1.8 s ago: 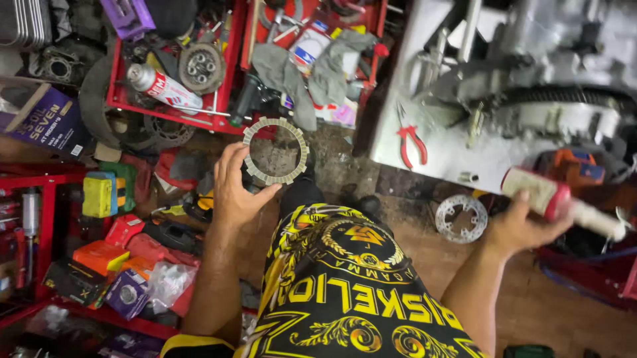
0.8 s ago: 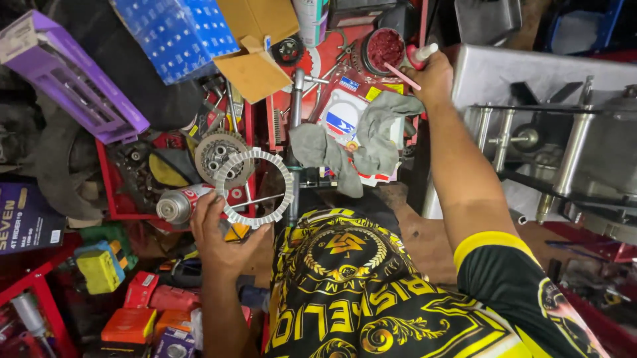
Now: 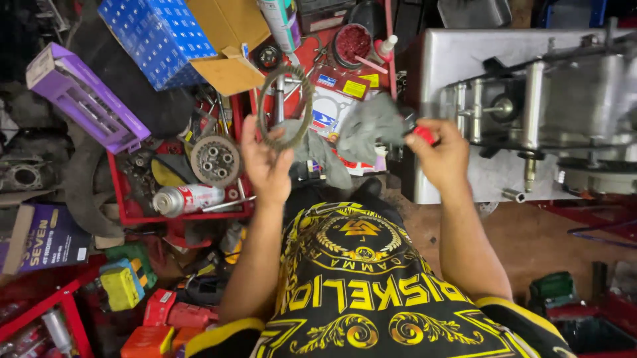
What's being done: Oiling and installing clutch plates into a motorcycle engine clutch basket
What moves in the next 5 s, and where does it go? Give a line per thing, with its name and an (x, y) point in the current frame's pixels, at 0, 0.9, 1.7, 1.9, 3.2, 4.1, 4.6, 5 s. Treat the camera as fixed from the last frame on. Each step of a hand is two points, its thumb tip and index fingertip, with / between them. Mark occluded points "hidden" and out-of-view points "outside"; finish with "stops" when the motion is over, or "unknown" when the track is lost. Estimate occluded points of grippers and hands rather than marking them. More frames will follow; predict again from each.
ring-shaped clutch friction plate: (285, 107) (286, 111) (274, 120) (255, 125) (270, 114) (270, 173) (197, 238) (171, 289)
black oil bottle with red-bordered label: (404, 121) (323, 185) (305, 190) (301, 187) (307, 194) (314, 234) (249, 285) (217, 318)
small red bottle cap: (424, 134) (360, 202) (333, 212) (347, 189) (342, 212) (473, 174) (455, 165) (455, 165)
left hand: (292, 149)/(247, 120) (285, 147)/(253, 132) (281, 142)/(252, 125) (252, 158)/(216, 140) (267, 150)/(246, 140) (274, 213)/(263, 198) (208, 280)/(203, 257) (177, 318)/(192, 291)
right hand: (409, 137)/(421, 122) (358, 222)/(353, 200) (322, 217)/(337, 224) (336, 206)/(341, 167) (338, 239)/(348, 237) (472, 178)/(475, 172) (478, 171)/(482, 162) (374, 229)/(375, 225)

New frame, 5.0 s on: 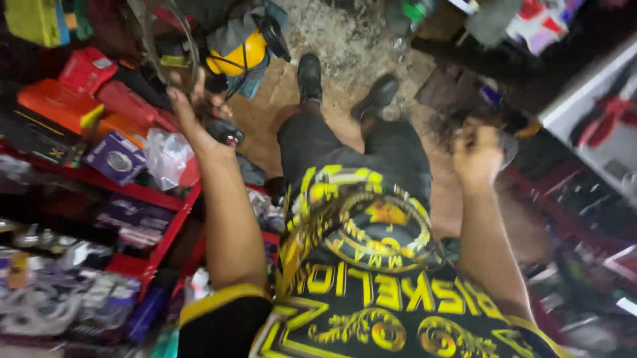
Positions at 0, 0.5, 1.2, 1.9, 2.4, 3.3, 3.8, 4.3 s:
ring-shaped clutch friction plate: (164, 42) (214, 76) (232, 64) (189, 60) outside outside outside outside
black oil bottle with red-bordered label: (219, 127) (257, 100) (269, 107) (238, 129) (403, 117) outside outside outside
grey cloth rag: hidden (403, 20) outside outside outside stops
left hand: (163, 93)/(193, 69) (217, 84)/(225, 72) (239, 90)/(239, 87) (192, 105)/(176, 93) (399, 45)/outside (578, 225)/outside (560, 221)/outside (557, 225)/outside
right hand: (460, 133)/(467, 130) (394, 42)/(395, 35) (390, 31)/(400, 9) outside (374, 142)/(407, 95) outside outside outside

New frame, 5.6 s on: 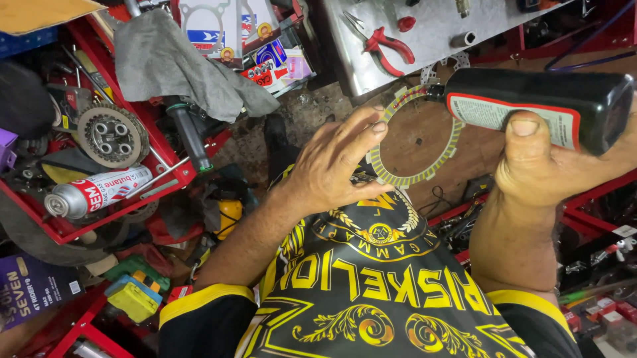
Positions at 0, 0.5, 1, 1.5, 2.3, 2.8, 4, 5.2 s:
ring-shaped clutch friction plate: (414, 136) (416, 130) (414, 128) (410, 126) (400, 116) (395, 108) (388, 101) (390, 99)
black oil bottle with red-bordered label: (538, 107) (547, 97) (556, 100) (559, 105) (549, 113) (539, 122) (507, 153) (470, 161)
left hand: (394, 187)/(380, 130) (391, 180)/(376, 126) (392, 179)/(373, 125) (388, 178)/(363, 123) (382, 172)/(352, 111) (384, 165)/(347, 106) (379, 157)/(343, 95) (381, 160)/(351, 91)
right hand: (526, 121)/(581, 97) (537, 101)/(576, 91) (546, 104)/(613, 77) (552, 107)/(602, 86) (547, 115)/(609, 100) (534, 127)/(591, 112) (500, 161)/(562, 144) (460, 179)/(518, 142)

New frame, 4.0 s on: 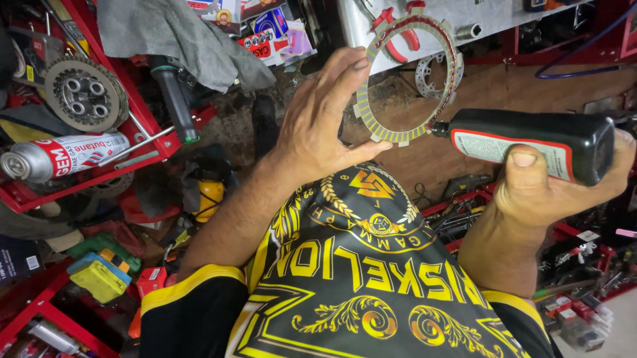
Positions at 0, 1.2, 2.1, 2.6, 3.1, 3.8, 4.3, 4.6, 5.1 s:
ring-shaped clutch friction plate: (408, 80) (409, 78) (414, 86) (419, 93) (424, 100) (425, 107) (425, 105) (416, 79) (438, 67)
black oil bottle with red-bordered label: (527, 143) (492, 148) (480, 136) (486, 121) (501, 104) (534, 69) (599, 45) (566, 53) (580, 94)
left hand: (389, 141)/(364, 66) (389, 144)/(372, 63) (394, 147)/(380, 69) (399, 153)/(388, 77) (400, 159)/(394, 83) (403, 161)/(396, 88) (396, 163)/(378, 69) (376, 139)/(335, 35) (399, 119)/(365, 9)
right hand: (522, 151)/(583, 138) (483, 165)/(542, 132) (468, 157)/(532, 112) (472, 139)/(537, 98) (486, 122)/(562, 86) (530, 79)/outside (622, 60)/outside (609, 67)/(600, 36) (622, 112)/(579, 94)

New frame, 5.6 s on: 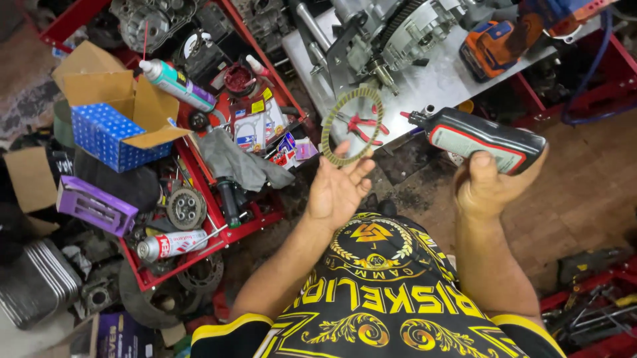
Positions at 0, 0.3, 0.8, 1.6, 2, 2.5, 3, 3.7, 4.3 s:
ring-shaped clutch friction plate: (352, 126) (366, 132) (373, 138) (368, 134) (364, 128) (357, 123) (354, 120) stops
black oil bottle with red-bordered label: (483, 141) (473, 122) (455, 109) (459, 105) (465, 107) (451, 113) (442, 128) (425, 148) (407, 159)
left hand: (323, 159)/(349, 145) (338, 174)/(364, 156) (344, 182)/(366, 157) (339, 177)/(363, 154) (332, 170)/(359, 146) (325, 164)/(353, 142) (320, 161)/(349, 140) stops
right hand: (485, 155)/(523, 140) (457, 141)/(511, 109) (441, 124)/(499, 96) (448, 115)/(501, 89) (456, 116)/(516, 86) (437, 116)/(491, 104) (424, 133)/(479, 123) (409, 153)/(461, 139) (391, 165)/(442, 147)

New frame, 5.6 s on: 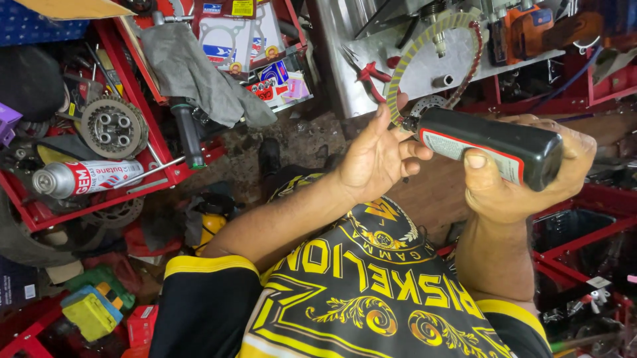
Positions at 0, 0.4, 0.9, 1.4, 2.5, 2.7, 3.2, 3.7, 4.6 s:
ring-shaped clutch friction plate: (435, 72) (439, 76) (441, 80) (446, 84) (448, 92) (448, 91) (446, 94) (426, 87) (248, 55)
black oil bottle with red-bordered label: (488, 146) (494, 141) (506, 134) (527, 120) (577, 83) (582, 79) (587, 81) (604, 76) (403, 119)
left hand: (383, 108)/(417, 106) (387, 111)/(426, 115) (391, 115)/(429, 116) (392, 119)/(417, 106) (393, 120)/(415, 109) (394, 119)/(416, 108) (391, 121)/(415, 110) (377, 116)/(399, 105) (225, 97)/(214, 63)
right hand: (471, 157)/(538, 135) (480, 154)/(550, 132) (491, 144)/(562, 121) (506, 129)/(580, 104) (580, 86)/outside (589, 78)/outside (601, 77)/outside (620, 90)/outside (389, 127)/(404, 119)

